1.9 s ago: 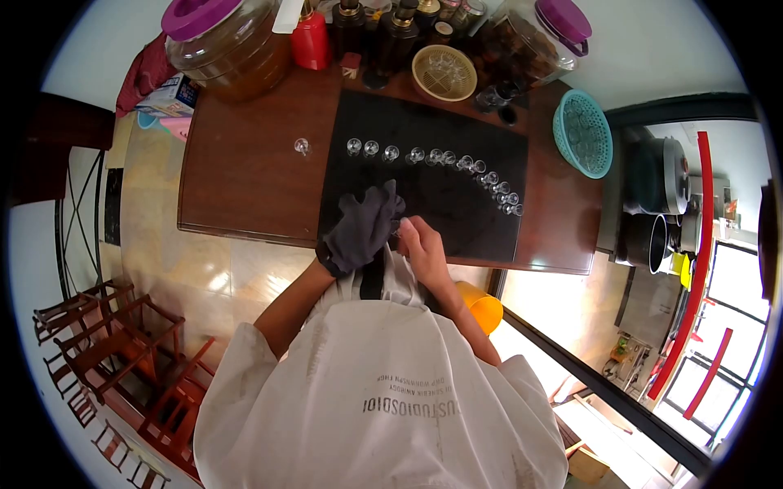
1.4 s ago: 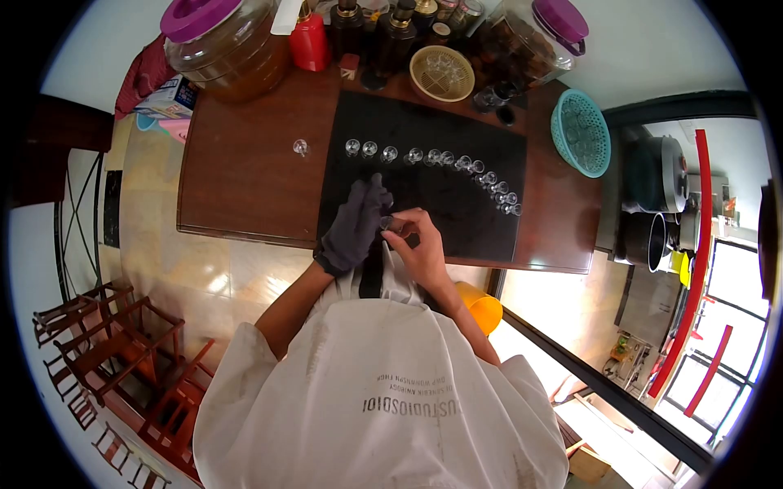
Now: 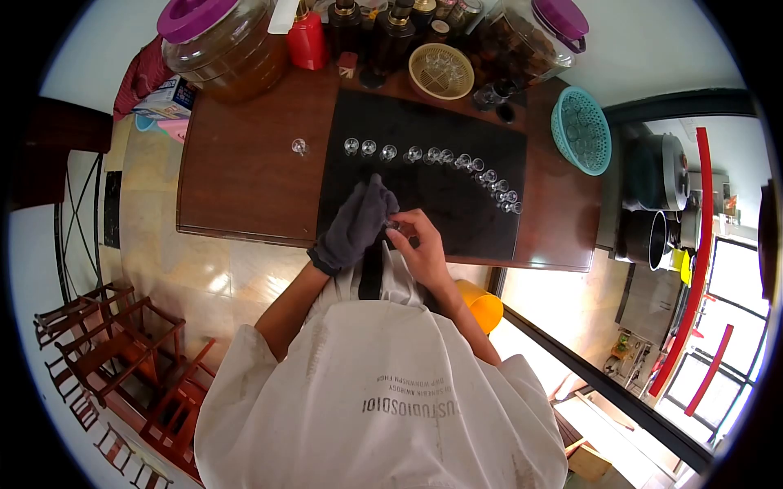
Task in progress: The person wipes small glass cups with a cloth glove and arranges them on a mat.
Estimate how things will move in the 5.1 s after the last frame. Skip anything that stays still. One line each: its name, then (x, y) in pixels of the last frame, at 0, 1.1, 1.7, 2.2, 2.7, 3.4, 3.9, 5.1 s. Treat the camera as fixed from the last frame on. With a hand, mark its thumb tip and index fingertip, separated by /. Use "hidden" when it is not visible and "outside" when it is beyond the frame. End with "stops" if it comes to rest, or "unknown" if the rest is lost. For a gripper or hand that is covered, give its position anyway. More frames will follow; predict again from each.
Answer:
small clear stemmed glass: (396, 227) (396, 229) (397, 226) (398, 229) (396, 223) (404, 228) (400, 225) (499, 221)
left hand: (385, 211)/(385, 179) (383, 207)/(377, 172) (387, 205)/(387, 189) (392, 208)/(390, 200) (377, 209)/(378, 177) (389, 224)/(394, 204) (383, 223)/(392, 192) (376, 212)/(376, 172)
right hand: (390, 234)/(392, 219) (383, 237)/(389, 222) (385, 233)/(394, 219) (387, 236)/(396, 223) (390, 232)/(393, 217) (396, 233)/(398, 218) (391, 233)/(401, 215) (500, 224)/(510, 221)

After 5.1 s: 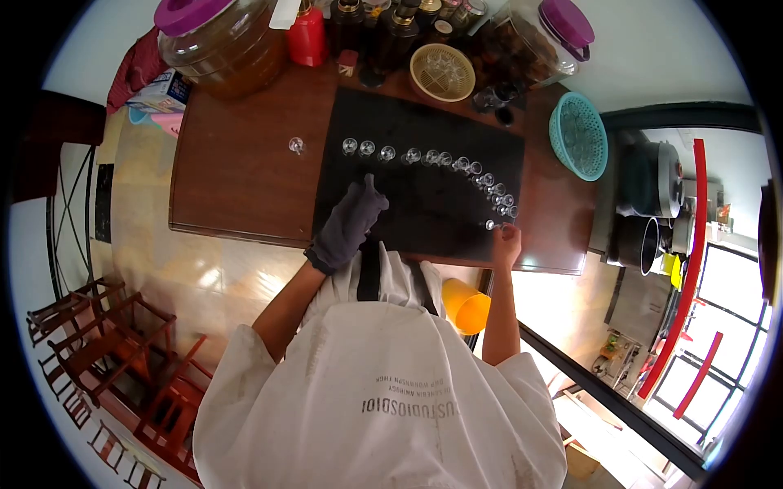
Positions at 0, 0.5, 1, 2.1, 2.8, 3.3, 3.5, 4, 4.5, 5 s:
small clear stemmed glass: (495, 225) (509, 224) (510, 219) hidden (512, 226) stops
small clear stemmed glass: hidden hidden hidden (451, 90) (380, 209) (382, 217) stops
left hand: (375, 214)/(376, 175) (369, 221)/(369, 171) (368, 215)/(371, 172) (366, 177)/(372, 149) (375, 207)/(369, 185) (381, 215)/(379, 198) (383, 221)/(379, 201) (385, 222)/(381, 204) (383, 222)/(379, 204) (383, 217)/(382, 197)
right hand: (495, 227)/(505, 224) (509, 225)/(520, 222) (521, 209)/(532, 212) (448, 90)/(452, 83) (377, 218)/(386, 200) (380, 222)/(388, 212) (382, 225)/(388, 213) (379, 224)/(385, 223) (381, 223)/(388, 226) (395, 212)/(391, 228)

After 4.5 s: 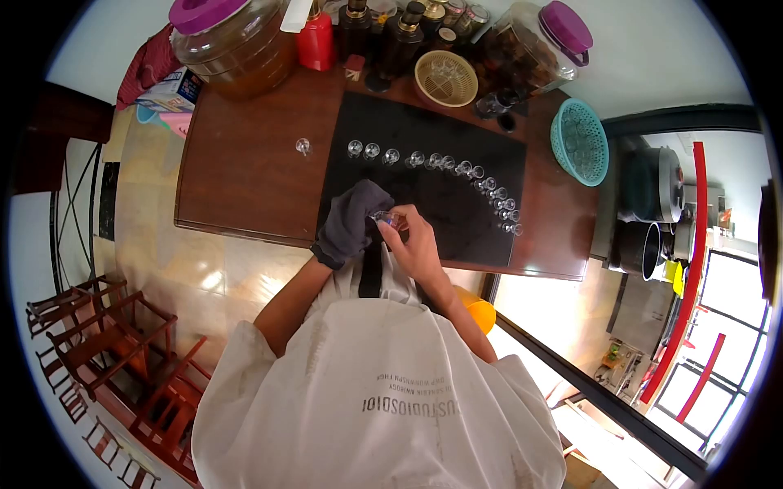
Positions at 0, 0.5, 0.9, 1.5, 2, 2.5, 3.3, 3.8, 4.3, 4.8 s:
left hand: (386, 219)/(383, 202) (386, 215)/(385, 196) (388, 209)/(390, 177) (382, 216)/(384, 175) (387, 218)/(390, 194) (380, 200)/(389, 204) (388, 221)/(389, 209) (391, 216)/(395, 210) (388, 224)/(387, 195) (388, 229)/(392, 206)
right hand: (385, 219)/(391, 223) (398, 210)/(395, 226) (413, 208)/(399, 235) (392, 221)/(396, 200) (400, 212)/(398, 212) (395, 221)/(400, 207) (401, 217)/(396, 223) (394, 226)/(404, 208) (395, 223)/(401, 213) (390, 228)/(400, 218)

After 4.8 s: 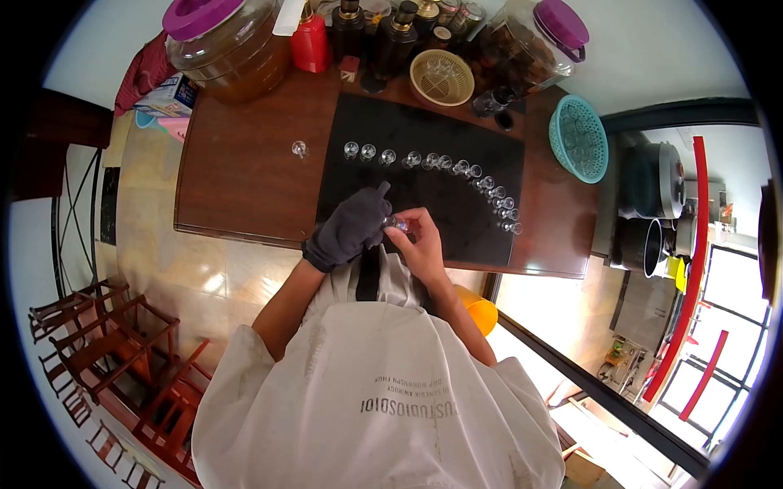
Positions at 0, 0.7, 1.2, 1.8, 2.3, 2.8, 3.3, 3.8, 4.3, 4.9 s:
left hand: (385, 230)/(388, 207) (383, 220)/(385, 192) (380, 228)/(386, 189) (376, 227)/(373, 190) (373, 221)/(378, 197) (379, 226)/(383, 201) (380, 232)/(392, 208) (384, 236)/(395, 219) (381, 232)/(389, 204) (382, 229)/(380, 193)

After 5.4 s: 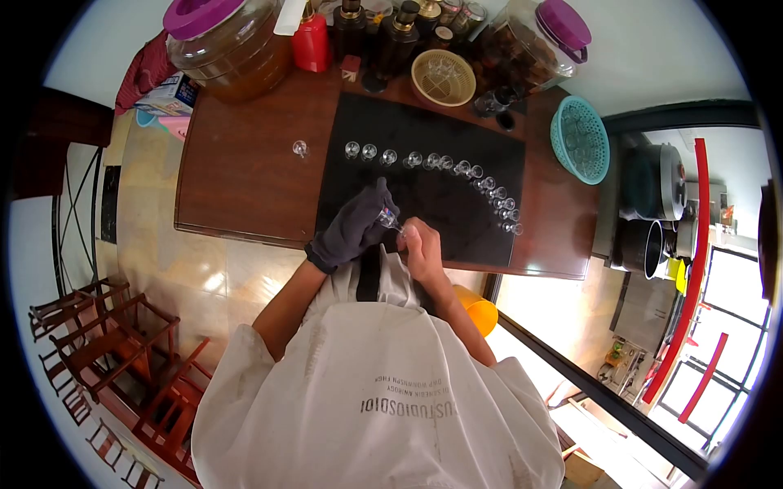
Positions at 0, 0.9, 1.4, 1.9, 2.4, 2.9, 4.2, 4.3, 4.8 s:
small clear stemmed glass: (390, 221) (395, 229) (395, 230) (388, 223) (392, 226) (394, 224) (390, 222) (387, 222) (418, 206)
left hand: (386, 223)/(390, 183) (386, 242)/(394, 224) (389, 238)/(402, 219) (383, 227)/(390, 215) (387, 232)/(398, 211) (390, 223)/(388, 223) (390, 227)/(388, 216) (390, 227)/(387, 215) (393, 221)/(401, 205)
right hand: (407, 227)/(404, 240) (402, 232)/(405, 215) (405, 225)/(404, 216) (404, 227)/(404, 219) (407, 222)/(404, 213) (411, 219)/(403, 212) (395, 231)/(401, 217) (389, 235)/(394, 226) (403, 217)/(401, 217)

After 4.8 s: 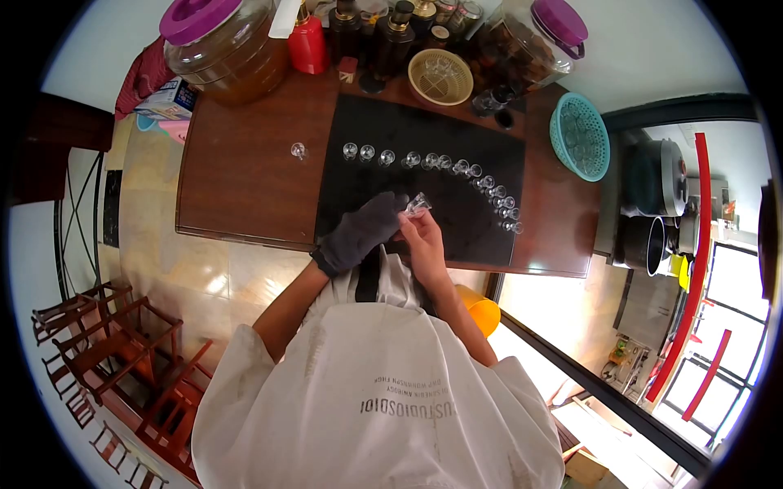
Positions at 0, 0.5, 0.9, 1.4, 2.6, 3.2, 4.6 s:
small clear stemmed glass: (416, 205) (400, 204) (396, 222) (393, 227) (389, 226) (391, 223) (396, 228)
left hand: (391, 221)/(399, 204) (386, 223)/(389, 200) (386, 235)/(389, 200) (380, 228)/(384, 200) (375, 228)/(381, 197) (374, 227)/(379, 196) (388, 235)/(393, 216)
right hand: (401, 217)/(399, 216) (396, 220)/(391, 217) (395, 224)/(393, 225) (396, 225)/(395, 212) (388, 234)/(393, 218) stops

